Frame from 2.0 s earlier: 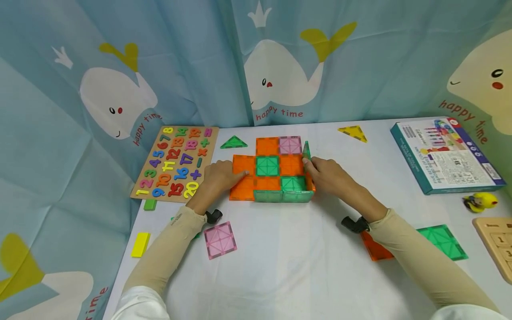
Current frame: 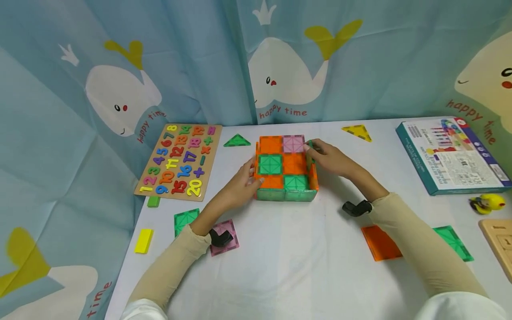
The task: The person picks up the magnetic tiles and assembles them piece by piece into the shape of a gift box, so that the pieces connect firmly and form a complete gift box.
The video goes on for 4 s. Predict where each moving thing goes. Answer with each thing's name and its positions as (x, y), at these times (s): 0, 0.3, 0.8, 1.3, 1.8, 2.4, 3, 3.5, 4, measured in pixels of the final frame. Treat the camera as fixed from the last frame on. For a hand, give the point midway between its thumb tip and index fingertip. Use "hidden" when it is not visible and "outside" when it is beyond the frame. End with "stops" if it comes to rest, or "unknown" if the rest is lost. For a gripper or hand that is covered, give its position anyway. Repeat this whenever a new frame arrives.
multicolored magnetic tile box: (285, 173) (286, 175) (284, 182) (277, 184) (276, 185) stops
left hand: (270, 167) (271, 164) (276, 154) (270, 145) (253, 168) stops
right hand: (315, 146) (323, 154) (325, 194) (319, 203) (333, 185) (328, 187) (321, 178) (309, 178) (331, 178)

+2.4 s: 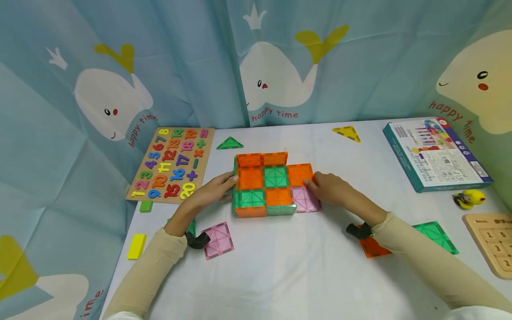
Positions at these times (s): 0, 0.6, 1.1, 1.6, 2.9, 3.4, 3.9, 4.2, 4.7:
green square magnetic tile: (435, 237) (435, 237) (435, 237) (435, 237) (427, 228) (419, 217) (361, 183) (324, 169) (288, 145)
right hand: (320, 187) (313, 178) (302, 179) (323, 178) (438, 231) (434, 221) (378, 185) (339, 169) (303, 146)

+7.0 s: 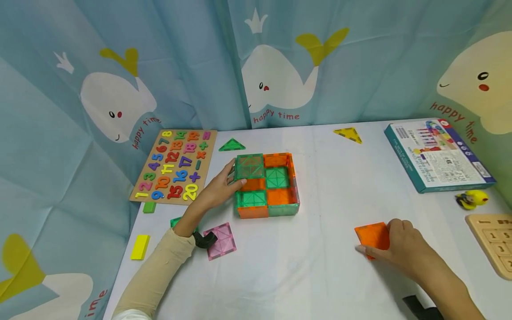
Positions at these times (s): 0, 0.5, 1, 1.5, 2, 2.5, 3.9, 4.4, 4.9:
orange square magnetic tile: (376, 239) (377, 234) (373, 217) (337, 178) (288, 159) (279, 165) stops
pink square magnetic tile: (220, 241) (220, 241) (220, 241) (220, 241) (220, 241) (220, 241) (214, 222) (243, 194) (250, 192)
left hand: (250, 167) (249, 167) (248, 162) (251, 161) (251, 161) (251, 161) (226, 223) (253, 196) (261, 193)
right hand: (386, 240) (391, 236) (389, 221) (352, 180) (303, 160) (291, 166) stops

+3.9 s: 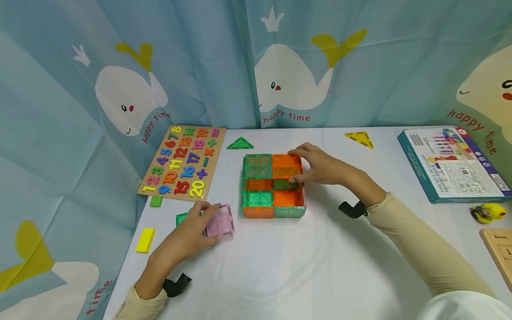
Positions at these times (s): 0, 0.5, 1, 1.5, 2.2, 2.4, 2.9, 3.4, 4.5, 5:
pink square magnetic tile: (219, 220) (250, 194) (257, 192) stops
green square magnetic tile: (183, 220) (183, 220) (183, 220) (183, 220) (193, 221) (189, 224) (190, 225) (225, 203) (290, 192) (289, 193)
left hand: (232, 222) (260, 196) (268, 194) (267, 192) (216, 213) (204, 225) (205, 224) (240, 204) (304, 194) (289, 188)

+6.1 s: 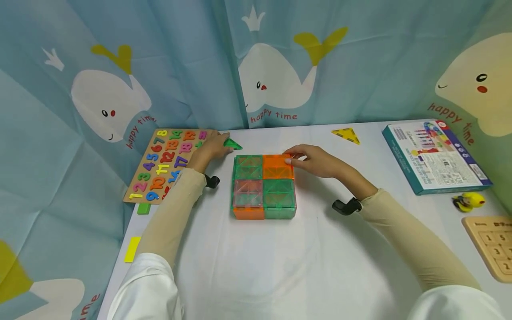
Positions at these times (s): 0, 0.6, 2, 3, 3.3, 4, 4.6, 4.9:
green triangular magnetic tile: (231, 144) (224, 148) (247, 173) stops
left hand: (241, 140) (230, 147) (255, 175) (247, 176) stops
right hand: (295, 159) (294, 159) (294, 158) (318, 142) (351, 128) (364, 134) (356, 135) (352, 135)

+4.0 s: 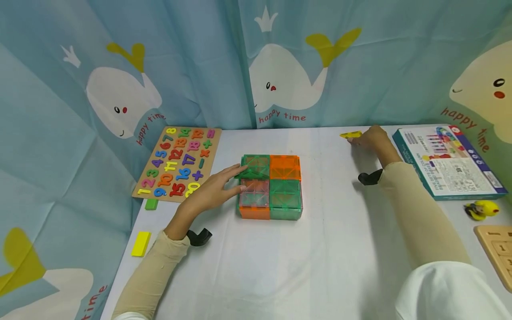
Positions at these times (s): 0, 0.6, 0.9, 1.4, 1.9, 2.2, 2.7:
yellow triangular magnetic tile: (352, 135) (350, 136) (347, 136) (351, 136) (353, 141) (354, 143) (321, 151)
right hand: (373, 137) (365, 138) (361, 138) (365, 137) (370, 141) (372, 143) (340, 153)

